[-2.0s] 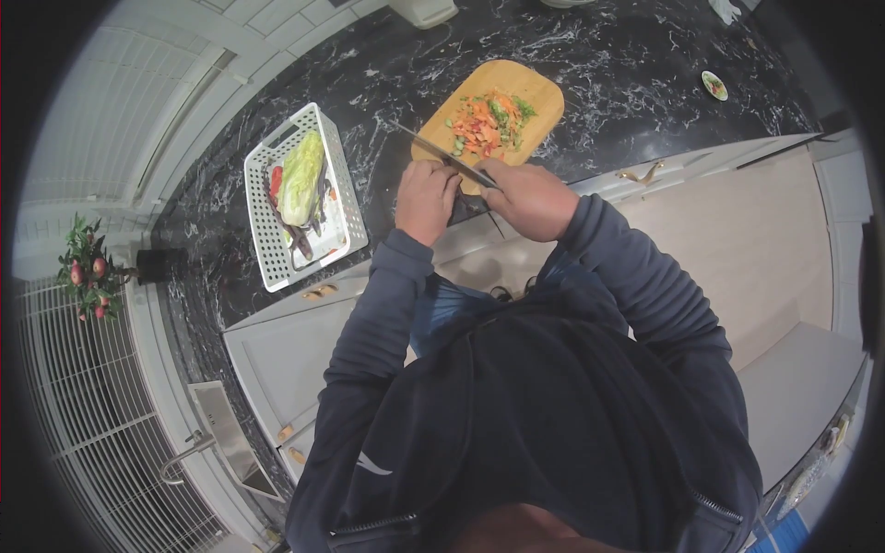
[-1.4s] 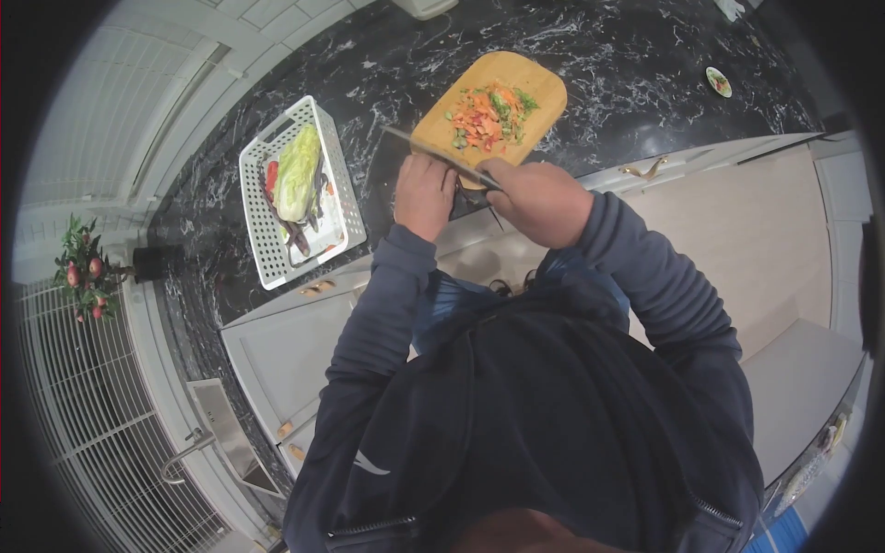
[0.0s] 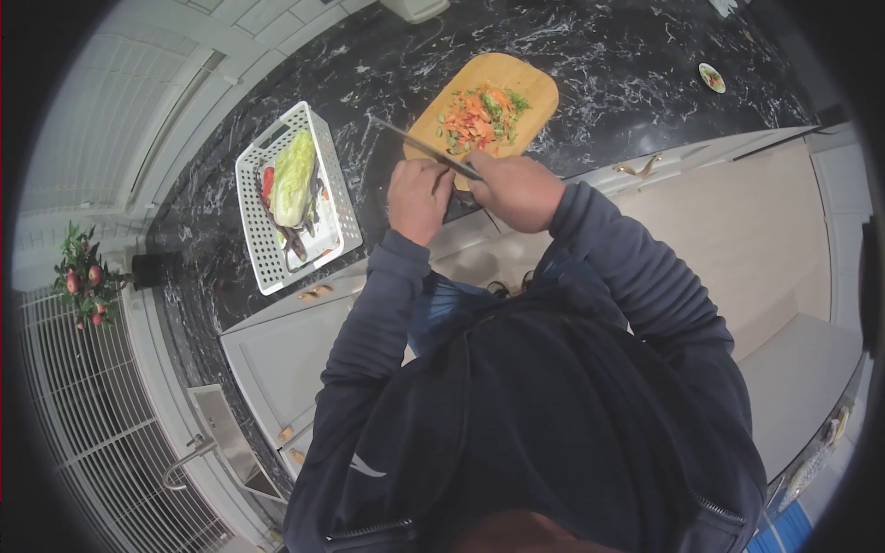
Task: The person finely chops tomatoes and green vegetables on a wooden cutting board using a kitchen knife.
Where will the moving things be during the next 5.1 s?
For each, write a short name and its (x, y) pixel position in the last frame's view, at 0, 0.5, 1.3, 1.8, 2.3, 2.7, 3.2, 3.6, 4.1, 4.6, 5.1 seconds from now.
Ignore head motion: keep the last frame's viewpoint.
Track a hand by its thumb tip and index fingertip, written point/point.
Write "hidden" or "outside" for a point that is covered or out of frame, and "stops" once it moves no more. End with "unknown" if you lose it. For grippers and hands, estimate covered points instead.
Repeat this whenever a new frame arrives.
kitchen cleaver with black handle: (426, 148) (436, 148) (428, 162) (426, 151) (425, 162) (423, 151) (427, 164) (426, 166) (435, 149) (433, 162) (431, 170)
left hand: (447, 174)/(443, 173) (449, 202)/(449, 178) (448, 173)/(443, 179) (448, 175)/(445, 176) (445, 176)/(439, 181) (448, 176)/(444, 176) (443, 177)/(439, 183) (443, 178)/(436, 187) (460, 196)/(451, 184) (444, 172)/(438, 180) (441, 173)/(437, 181)
right hand: (479, 190)/(476, 174) (483, 186)/(482, 177) (485, 205)/(479, 184) (472, 191)/(474, 177) (477, 201)/(479, 186) (472, 189)/(479, 181) (481, 202)/(485, 190) (482, 203)/(482, 186) (477, 185)/(485, 183) (483, 205)/(487, 185) (494, 205)/(492, 193)

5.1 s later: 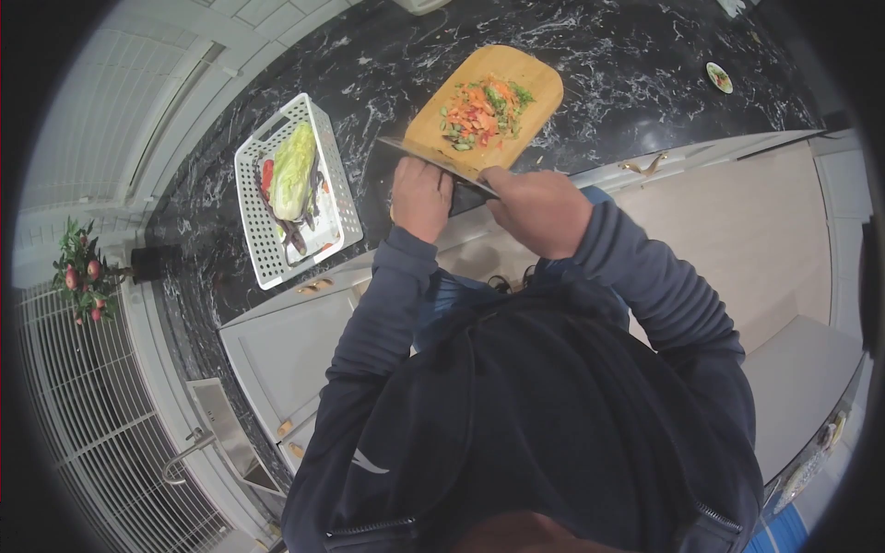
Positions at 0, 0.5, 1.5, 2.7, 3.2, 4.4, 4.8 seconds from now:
kitchen cleaver with black handle: (436, 163) (429, 154) (431, 152) (434, 162) (439, 163) (440, 145) (451, 136)
right hand: (500, 201)/(498, 188) (487, 193)/(490, 178) (486, 192)/(494, 182) (491, 197)/(499, 184) (499, 198)/(504, 187) (488, 181)/(496, 177) (493, 171)/(504, 177)

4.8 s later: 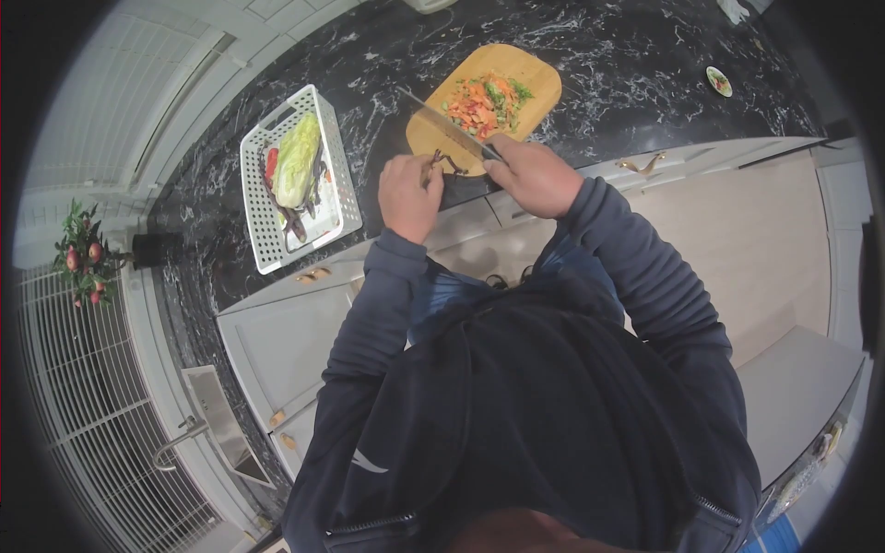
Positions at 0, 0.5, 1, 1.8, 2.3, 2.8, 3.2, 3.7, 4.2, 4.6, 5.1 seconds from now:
kitchen cleaver with black handle: (449, 129) (453, 129) (454, 126) (435, 149) (440, 145) (440, 153) (437, 136) (439, 149) (440, 148) (436, 157) (431, 146)
left hand: (435, 168)/(433, 162) (375, 141)/(384, 157) (405, 185)/(409, 193) (450, 162)/(447, 170) (449, 161)/(452, 162) (449, 163)/(448, 168) (447, 164)/(450, 164) (446, 162)/(448, 162) (445, 165)/(447, 164) (441, 168)/(440, 172) (441, 166)/(444, 164)
right hand: (489, 163)/(500, 169) (487, 166)/(495, 160) (496, 160)/(487, 154) (495, 186)/(483, 166) (498, 181)/(491, 167) (502, 184)/(491, 168) (485, 170)/(487, 168) (491, 181)/(489, 166) (497, 182)/(490, 161) (496, 189)/(488, 168) (487, 178)/(482, 162)

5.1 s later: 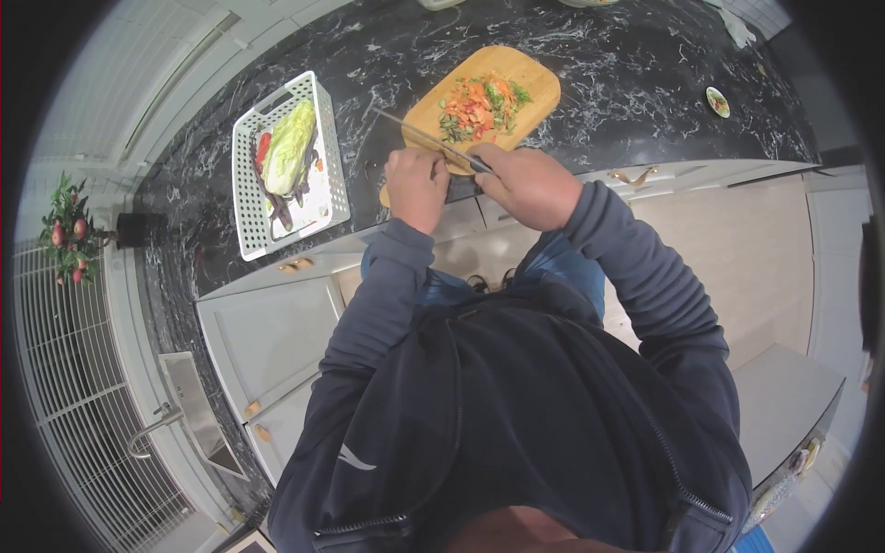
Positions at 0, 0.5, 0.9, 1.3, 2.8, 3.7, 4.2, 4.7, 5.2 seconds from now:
kitchen cleaver with black handle: (429, 142) (427, 152) (435, 139) (504, 100) (427, 138) (460, 119) (417, 133) (433, 100) (433, 134)
left hand: (436, 163)/(439, 161) (437, 163)/(435, 170) (435, 164)/(439, 166) (425, 151)/(430, 157) (431, 158)/(434, 156) (330, 156)/(339, 155) (317, 198)/(321, 194) (416, 196)/(412, 197) (394, 170)/(394, 176)
right hand: (483, 178)/(478, 162) (483, 183)/(480, 167) (485, 172)/(489, 172) (531, 164)/(521, 150) (470, 170)/(470, 166) (506, 169)/(491, 150) (464, 167)/(449, 150) (486, 139)/(474, 129) (482, 166)/(471, 153)

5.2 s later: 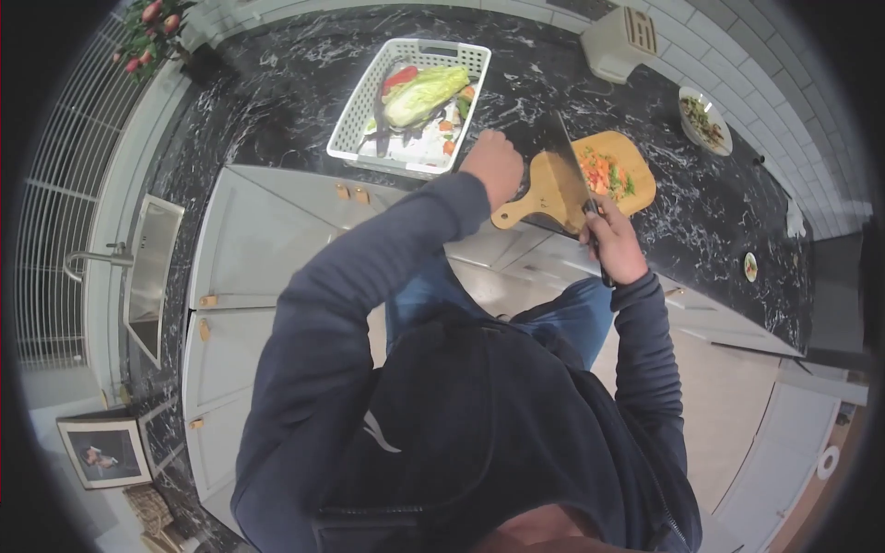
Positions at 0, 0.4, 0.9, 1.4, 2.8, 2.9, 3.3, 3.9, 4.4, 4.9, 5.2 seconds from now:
left hand: (512, 171)/(506, 176) (514, 161)/(517, 159) (424, 123)/(411, 133) (436, 137)/(434, 143) (418, 135)/(411, 139) (419, 138)/(415, 142) (413, 124)/(411, 130) (429, 167)/(422, 158) (409, 157)/(398, 149) (409, 153)/(399, 153) (406, 166)/(403, 156)
right hand: (592, 213)/(583, 198) (592, 222)/(582, 208) (584, 228)/(580, 208) (579, 227)/(578, 206) (586, 231)/(583, 211) stops

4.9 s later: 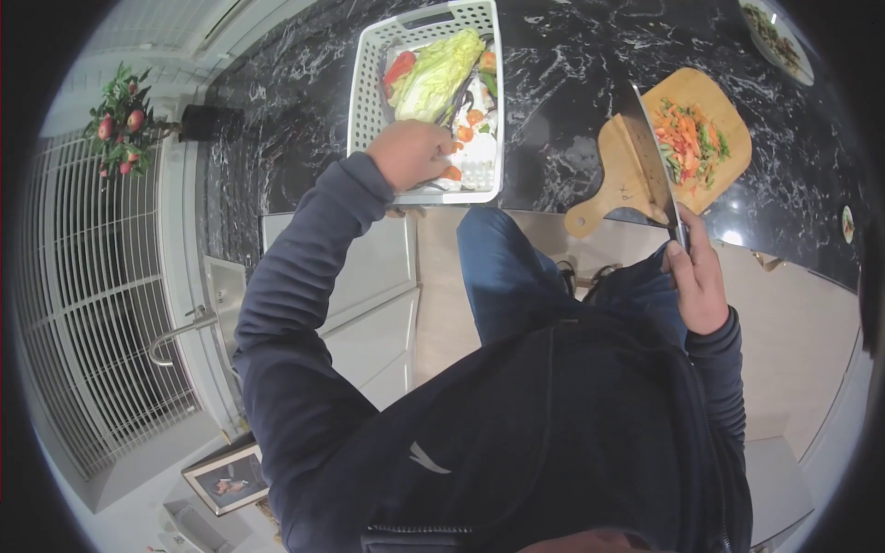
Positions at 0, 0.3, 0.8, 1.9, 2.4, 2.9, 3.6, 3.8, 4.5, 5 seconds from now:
kitchen cleaver with black handle: (653, 159) (661, 160) (636, 163) (653, 175) (650, 199) (638, 175) (644, 163) (631, 177) (629, 181) (633, 170)
left hand: (444, 157)/(432, 162) (447, 171)/(438, 164) (455, 168)/(443, 162) (616, 181)/(613, 179) (620, 180)/(609, 193) (617, 177)/(609, 182) (620, 175)/(619, 175) (616, 176)/(604, 185) (615, 177)/(609, 182) (616, 176)/(610, 174)
right hand: (677, 241)/(674, 207) (679, 240)/(674, 204) (658, 246)/(658, 210) (681, 249)/(670, 216) (682, 279)/(672, 228) (670, 261)/(662, 221) (669, 245)/(665, 223) (663, 261)/(658, 221) (662, 263)/(661, 229) (664, 252)/(662, 224)

